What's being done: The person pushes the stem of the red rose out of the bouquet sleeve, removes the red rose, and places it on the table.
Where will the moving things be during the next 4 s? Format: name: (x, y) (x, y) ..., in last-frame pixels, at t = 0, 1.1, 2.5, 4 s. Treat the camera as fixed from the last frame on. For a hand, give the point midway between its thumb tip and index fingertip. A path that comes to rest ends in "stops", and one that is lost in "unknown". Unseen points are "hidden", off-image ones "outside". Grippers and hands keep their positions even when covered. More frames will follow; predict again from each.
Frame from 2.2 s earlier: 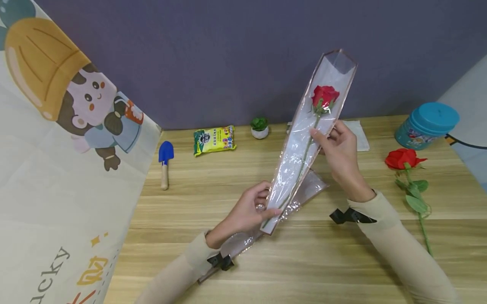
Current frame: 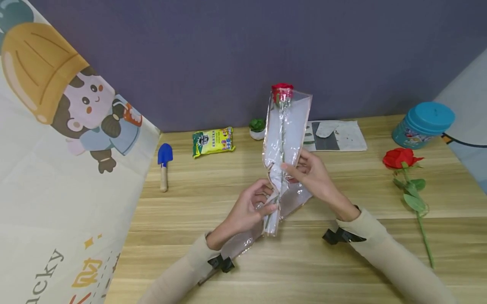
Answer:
red rose with bare stem: (283, 135) (313, 111) (309, 130) (293, 129)
clear white bouquet sleeve: (283, 159) (306, 138) (302, 157) (289, 169)
left hand: (280, 198) (284, 207) (284, 202) (280, 196)
right hand: (287, 159) (311, 134) (313, 134) (292, 156)

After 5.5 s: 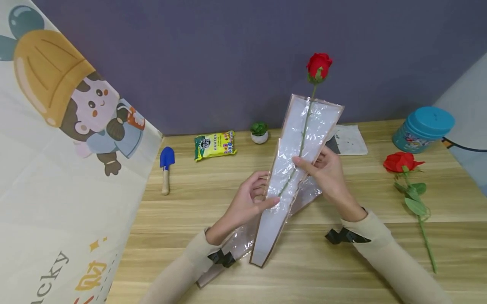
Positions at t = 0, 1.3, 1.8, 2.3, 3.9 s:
red rose with bare stem: (307, 120) (310, 147) (320, 154) (324, 148) (443, 112)
clear white bouquet sleeve: (293, 173) (293, 184) (297, 190) (293, 193) (255, 201)
left hand: (279, 189) (280, 200) (284, 205) (282, 207) (245, 210)
right hand: (301, 155) (342, 121) (332, 122) (337, 119) (468, 92)

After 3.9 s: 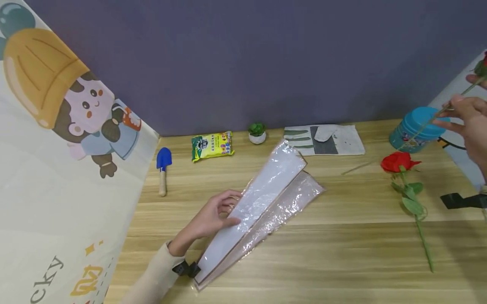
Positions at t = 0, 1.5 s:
red rose with bare stem: (441, 111) (380, 219)
clear white bouquet sleeve: (253, 203) (231, 195)
left hand: (243, 211) (222, 196)
right hand: (466, 92) (367, 188)

